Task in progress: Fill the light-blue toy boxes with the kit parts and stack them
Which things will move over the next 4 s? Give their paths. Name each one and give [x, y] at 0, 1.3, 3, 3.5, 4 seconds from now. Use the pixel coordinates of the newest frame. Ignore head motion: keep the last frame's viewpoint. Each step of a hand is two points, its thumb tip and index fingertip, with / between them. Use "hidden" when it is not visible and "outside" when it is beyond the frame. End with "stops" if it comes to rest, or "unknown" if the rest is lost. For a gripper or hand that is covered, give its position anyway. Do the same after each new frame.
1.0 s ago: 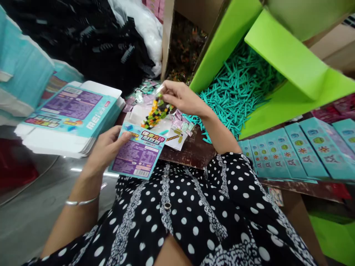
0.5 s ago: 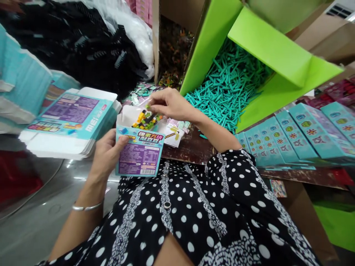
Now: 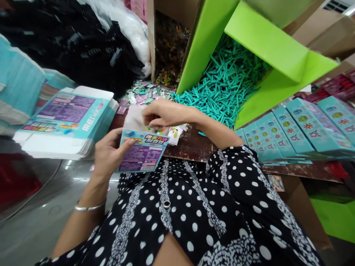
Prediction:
light-blue toy box: [142, 150] [149, 159] outside [348, 122] [334, 118]
left hand: [137, 139]/[133, 132] [130, 131]/[130, 137] unknown
right hand: [153, 125]/[147, 128] [153, 131]/[158, 133] outside [352, 152]/outside [274, 151]/[272, 140]

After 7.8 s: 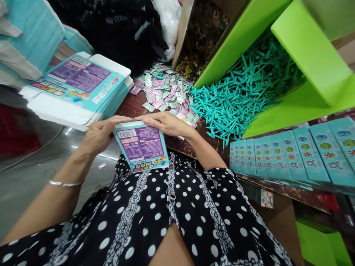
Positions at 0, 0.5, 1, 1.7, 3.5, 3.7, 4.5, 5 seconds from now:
light-blue toy box: [142, 146] [134, 127] [124, 155] [119, 153] [125, 146] [126, 143] [130, 143] [129, 142]
white pickaxe picture card: [192, 130] [192, 130] [192, 130] [179, 126] hidden hidden hidden hidden
small pale-green sachet: hidden hidden hidden hidden hidden [157, 85] [164, 74] hidden
left hand: [118, 121]/[131, 122] [116, 122]/[107, 108] unknown
right hand: [139, 122]/[135, 126] [152, 135]/[151, 107] [155, 136]/[152, 127] [174, 135]/[177, 128] [153, 99]/[152, 100] [160, 87]/[161, 86] [162, 75]/[162, 73] [161, 31]/[160, 33]

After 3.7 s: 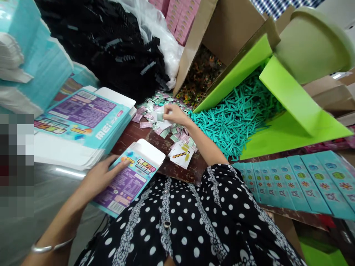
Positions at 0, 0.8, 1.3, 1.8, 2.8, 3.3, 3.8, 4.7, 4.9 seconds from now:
light-blue toy box: [128, 180] [131, 179] [132, 180] [130, 179] [156, 167] [153, 163] [140, 166] [148, 168] [150, 167]
small pale-green sachet: [160, 115] [167, 104] hidden hidden [173, 122] hidden hidden hidden hidden
teal plastic stick tool: hidden hidden hidden hidden hidden hidden hidden [210, 115] [173, 139]
left hand: [130, 160]/[126, 162] [135, 159]/[131, 162] [134, 159]/[132, 162] [134, 157]/[131, 161] [150, 153]/[144, 151] [148, 152]/[139, 150] [139, 154]/[130, 152] [149, 154]/[141, 153] [151, 153]/[143, 151]
right hand: [163, 117]/[165, 117] [165, 105]/[165, 104] [165, 69]/[164, 69] [161, 71]/[163, 67] [174, 131]/[186, 127] [176, 137]/[176, 135] [207, 135]/[203, 135] [219, 114]/[216, 115] [175, 132]/[176, 134]

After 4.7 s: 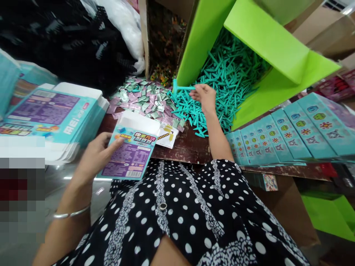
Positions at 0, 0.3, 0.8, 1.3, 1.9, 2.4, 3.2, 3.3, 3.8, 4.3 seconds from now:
light-blue toy box: [129, 153] [130, 151] [127, 152] [123, 151] [134, 149] [140, 153] [145, 154] [145, 153] [148, 158] [150, 160]
clear bag of colourful bricks: hidden hidden hidden hidden [145, 81] [146, 119] hidden hidden hidden hidden
teal plastic stick tool: [185, 88] [143, 119] hidden hidden hidden hidden hidden hidden hidden hidden
left hand: [124, 139]/[120, 140] [124, 137]/[120, 138] [121, 137]/[118, 141] [114, 135]/[114, 141] [124, 137]/[121, 136] [130, 141]/[125, 138] [135, 142]/[127, 135] [134, 142]/[123, 131] [133, 143]/[128, 132] [132, 135]/[128, 138]
right hand: [193, 83]/[192, 87] [142, 110]/[146, 113] [158, 78]/[159, 75] unknown

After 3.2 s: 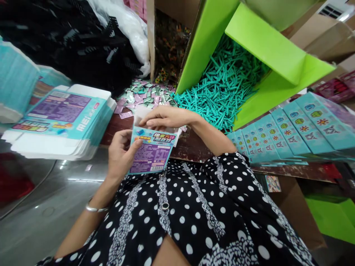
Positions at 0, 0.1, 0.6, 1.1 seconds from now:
light-blue toy box: [151, 150] [151, 150] [154, 154] [155, 156]
left hand: [142, 138]/[133, 132] [141, 138]/[131, 128] [140, 140]/[135, 129] [138, 132]/[134, 136]
right hand: [143, 124]/[140, 126] [150, 107]/[147, 112] [164, 131]/[160, 132] [156, 133]/[165, 133]

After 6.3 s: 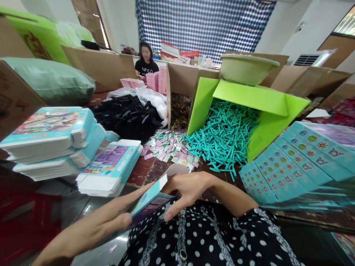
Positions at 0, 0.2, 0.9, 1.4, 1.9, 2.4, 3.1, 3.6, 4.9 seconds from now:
light-blue toy box: [153, 199] [144, 203] [145, 174] [162, 187] [167, 191] [168, 195] [168, 195] [165, 194] [131, 211]
left hand: [138, 212]/[152, 185] [143, 209]/[155, 186] [128, 165]/[117, 156] [144, 162]/[149, 168] [153, 165]/[153, 159] [162, 173]/[164, 168] [158, 172]/[161, 166] [150, 170]/[151, 170] [141, 193]/[134, 195]
right hand: [165, 234]/[162, 216] [154, 230]/[156, 213] [160, 159]/[157, 137] [165, 157]/[163, 159] [172, 160]/[169, 160] [167, 174]/[162, 170] [170, 170]/[162, 168] [169, 171]/[165, 163] [180, 182]/[182, 172]

